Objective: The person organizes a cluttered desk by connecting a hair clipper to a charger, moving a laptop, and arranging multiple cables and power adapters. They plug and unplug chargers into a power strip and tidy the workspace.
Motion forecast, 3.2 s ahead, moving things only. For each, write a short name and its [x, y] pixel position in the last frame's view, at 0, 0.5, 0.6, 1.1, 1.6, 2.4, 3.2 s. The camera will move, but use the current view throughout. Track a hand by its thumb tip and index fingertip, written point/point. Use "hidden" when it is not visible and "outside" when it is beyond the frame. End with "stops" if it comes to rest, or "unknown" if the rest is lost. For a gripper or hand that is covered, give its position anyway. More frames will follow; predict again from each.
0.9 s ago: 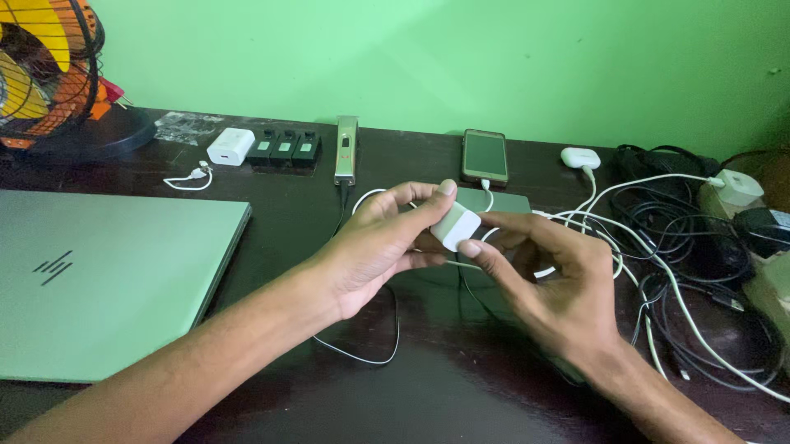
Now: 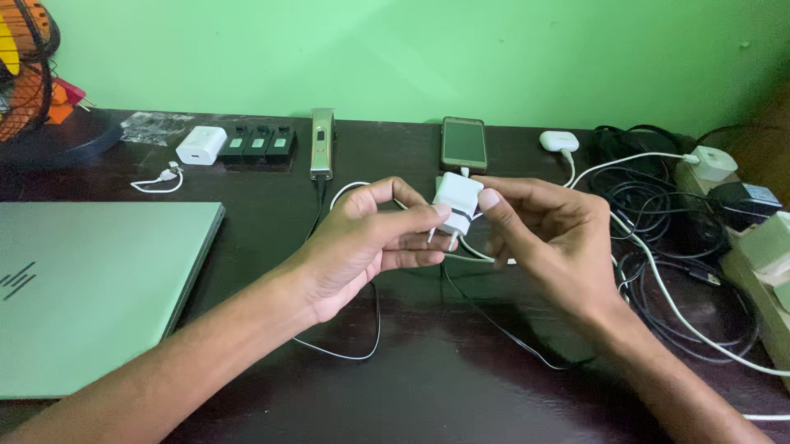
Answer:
white charger with plug adapter: [456, 203] [446, 209] [444, 208] [401, 190] [61, 185] hidden [166, 129]
left hand: [438, 211]/[425, 216] [432, 220]/[433, 207] [425, 216]/[430, 207] [393, 215]/[362, 177] [38, 195]/[43, 167] [20, 179]/[21, 180] [40, 187]/[39, 190]
right hand: [485, 200]/[477, 183] [476, 208]/[468, 195] [469, 213]/[464, 201] [425, 187]/[420, 173] [82, 185]/[108, 176] [155, 133]/[179, 121] [163, 152]/[178, 134]

